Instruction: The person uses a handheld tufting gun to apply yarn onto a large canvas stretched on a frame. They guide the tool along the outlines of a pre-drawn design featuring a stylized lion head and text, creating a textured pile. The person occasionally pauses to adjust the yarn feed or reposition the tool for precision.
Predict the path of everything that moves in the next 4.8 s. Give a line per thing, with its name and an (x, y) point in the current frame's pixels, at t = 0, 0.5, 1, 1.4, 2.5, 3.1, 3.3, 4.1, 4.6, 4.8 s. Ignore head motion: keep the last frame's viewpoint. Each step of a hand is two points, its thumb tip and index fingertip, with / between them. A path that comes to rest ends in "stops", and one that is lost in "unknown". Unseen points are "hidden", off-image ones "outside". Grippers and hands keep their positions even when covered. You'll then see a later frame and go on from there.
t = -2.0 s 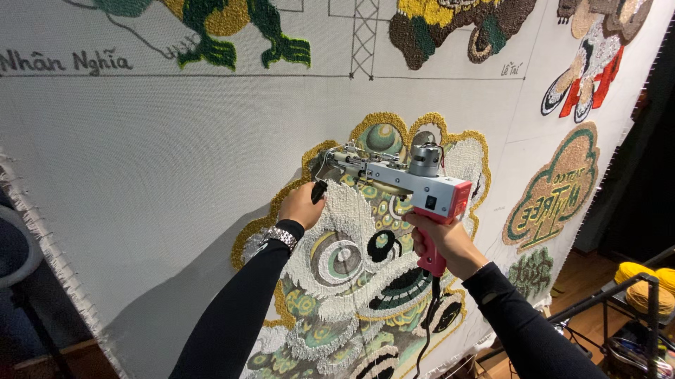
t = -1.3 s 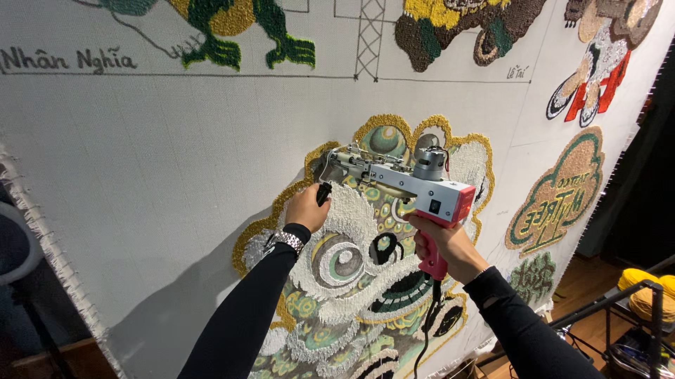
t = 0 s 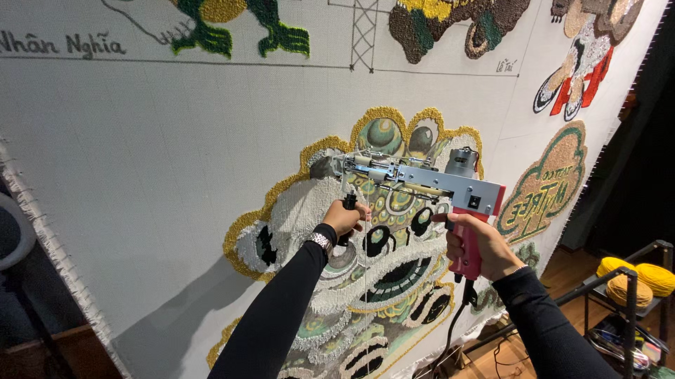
pink and silver tufting gun: (438, 183) (436, 181) (436, 178) (432, 178) (409, 170) (403, 168) (404, 168) (406, 172) (447, 174) (453, 175)
left hand: (364, 211)/(367, 214) (363, 210)/(365, 214) (361, 203)/(361, 210) (362, 201)/(358, 209) (342, 189)/(338, 197) (328, 185)/(319, 196) (327, 185)/(319, 195) (331, 187)/(326, 197) (375, 192)/(378, 185) (383, 195)/(381, 195)
right hand: (453, 216)/(435, 219) (451, 213)/(431, 217) (450, 210)/(431, 216) (445, 210)/(426, 215) (415, 201)/(404, 204) (407, 200)/(406, 207) (406, 198)/(406, 205) (409, 205)/(400, 207) (463, 211)/(451, 220) (470, 215)/(457, 222)

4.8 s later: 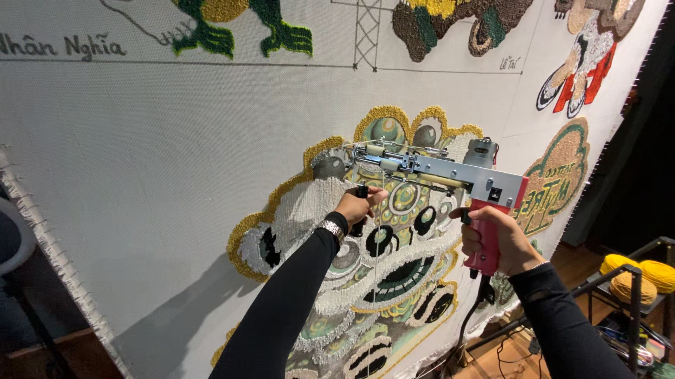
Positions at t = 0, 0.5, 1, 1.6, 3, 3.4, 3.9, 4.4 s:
pink and silver tufting gun: (456, 174) (451, 175) (444, 176) (432, 173) (418, 172) (418, 171) (420, 169) (425, 170)
left hand: (385, 194)/(383, 195) (379, 199)/(382, 200) (377, 203)/(372, 208) (364, 197)/(362, 199) (350, 195)/(350, 199) (347, 191)/(348, 195) (346, 193)/(347, 193) (353, 190)/(352, 188)
right hand: (474, 214)/(461, 221) (470, 215)/(447, 219) (463, 213)/(445, 220) (447, 210)/(431, 217) (428, 211)/(415, 211) (426, 206)/(422, 210) (429, 208)/(423, 212) (437, 211)/(418, 209)

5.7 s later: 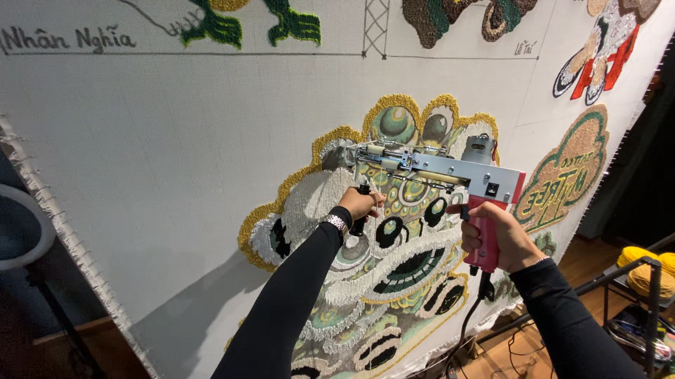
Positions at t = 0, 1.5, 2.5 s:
pink and silver tufting gun: (456, 171) (425, 160) (426, 161)
left hand: (380, 194)/(383, 200) (356, 178)/(353, 190) (354, 177)/(352, 186)
right hand: (475, 211)/(455, 215) (436, 192)/(436, 201) (436, 198)/(417, 201)

